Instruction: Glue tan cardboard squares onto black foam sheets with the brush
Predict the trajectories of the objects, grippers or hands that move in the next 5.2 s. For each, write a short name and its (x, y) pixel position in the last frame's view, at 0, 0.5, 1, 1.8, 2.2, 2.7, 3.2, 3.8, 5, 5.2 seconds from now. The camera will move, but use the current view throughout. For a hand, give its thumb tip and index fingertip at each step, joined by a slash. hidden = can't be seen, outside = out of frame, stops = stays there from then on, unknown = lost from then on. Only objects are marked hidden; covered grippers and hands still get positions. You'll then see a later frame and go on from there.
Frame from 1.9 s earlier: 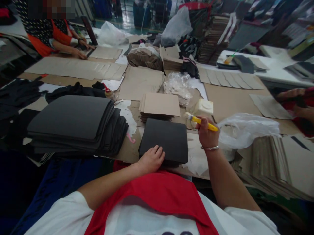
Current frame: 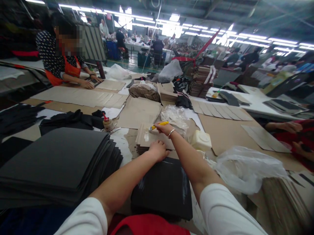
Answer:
yellow-handled glue brush: (159, 125) (186, 132) (203, 142) (209, 174) (198, 188) (194, 186) (196, 190) (193, 187) (179, 164) (164, 160)
tan cardboard square: (156, 136) (156, 136) (163, 136) (169, 159) (165, 178) (162, 177) (163, 179) (163, 177) (163, 180) (163, 180)
left hand: (171, 151)/(165, 146) (166, 151)/(166, 143) (166, 148)/(166, 143) (141, 157)/(144, 159) (144, 170)/(139, 176) (143, 168)/(139, 175) (145, 170)/(139, 177) (145, 171)/(139, 177) (160, 192)/(159, 175) (161, 193)/(158, 179)
right hand: (154, 126)/(154, 126) (183, 131)/(183, 133) (196, 137)/(193, 135) (196, 168)/(202, 167) (188, 186)/(192, 184) (186, 185)/(189, 184) (187, 187)/(189, 185) (185, 187)/(188, 184) (181, 156)/(172, 159) (161, 156)/(161, 160)

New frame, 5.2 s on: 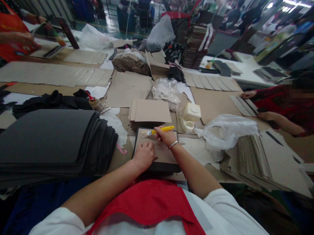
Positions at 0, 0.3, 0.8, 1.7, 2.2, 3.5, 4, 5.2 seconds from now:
yellow-handled glue brush: (158, 131) (184, 136) (200, 153) (189, 156) (208, 154) (180, 135) (191, 133) (198, 152)
white paper strip: hidden hidden hidden hidden (189, 153) (157, 133) (161, 134) (158, 134)
left hand: (156, 157)/(153, 147) (156, 157)/(154, 148) (157, 157)/(160, 149) (154, 158)/(157, 149) (183, 164)/(184, 140) (143, 131)/(140, 137) (150, 133)/(150, 125) (142, 147)/(138, 139)
right hand: (154, 127)/(155, 131) (180, 133)/(180, 136) (195, 148)/(193, 144) (187, 154)/(185, 151) (195, 153)/(198, 148) (174, 133)/(177, 131) (183, 132)/(185, 128) (191, 149)/(192, 145)

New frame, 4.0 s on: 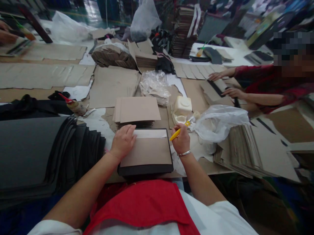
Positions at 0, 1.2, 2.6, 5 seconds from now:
yellow-handled glue brush: (180, 130) (188, 150) (185, 115) (187, 115)
left hand: (136, 135)/(135, 126) (128, 151)/(124, 142) (166, 154)/(164, 156) unknown
right hand: (171, 130)/(173, 125) (181, 147)/(182, 143) (181, 118)/(183, 119) unknown

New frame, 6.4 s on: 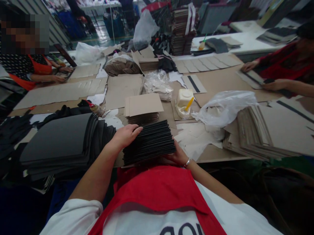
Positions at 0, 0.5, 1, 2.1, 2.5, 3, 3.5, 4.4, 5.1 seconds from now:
left hand: (143, 128)/(141, 131) (155, 128)/(147, 120) (159, 130)/(151, 122) (159, 134)/(152, 124) stops
right hand: (164, 156)/(169, 136) (165, 156)/(173, 136) (164, 156)/(176, 139) (173, 157)/(175, 153) (172, 157)/(175, 150) (173, 157)/(175, 149) (173, 157)/(174, 147) (173, 158)/(175, 143) (173, 158)/(174, 141)

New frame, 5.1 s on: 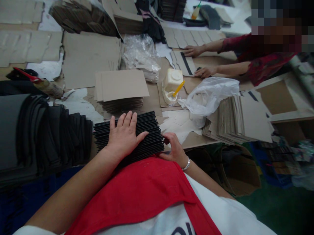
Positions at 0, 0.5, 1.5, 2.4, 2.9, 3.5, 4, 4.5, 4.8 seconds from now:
right hand: (160, 152)/(162, 135) (159, 152)/(161, 134) (158, 153)/(161, 128) (157, 153)/(158, 125) (157, 153)/(160, 124) (156, 154)/(156, 124) unknown

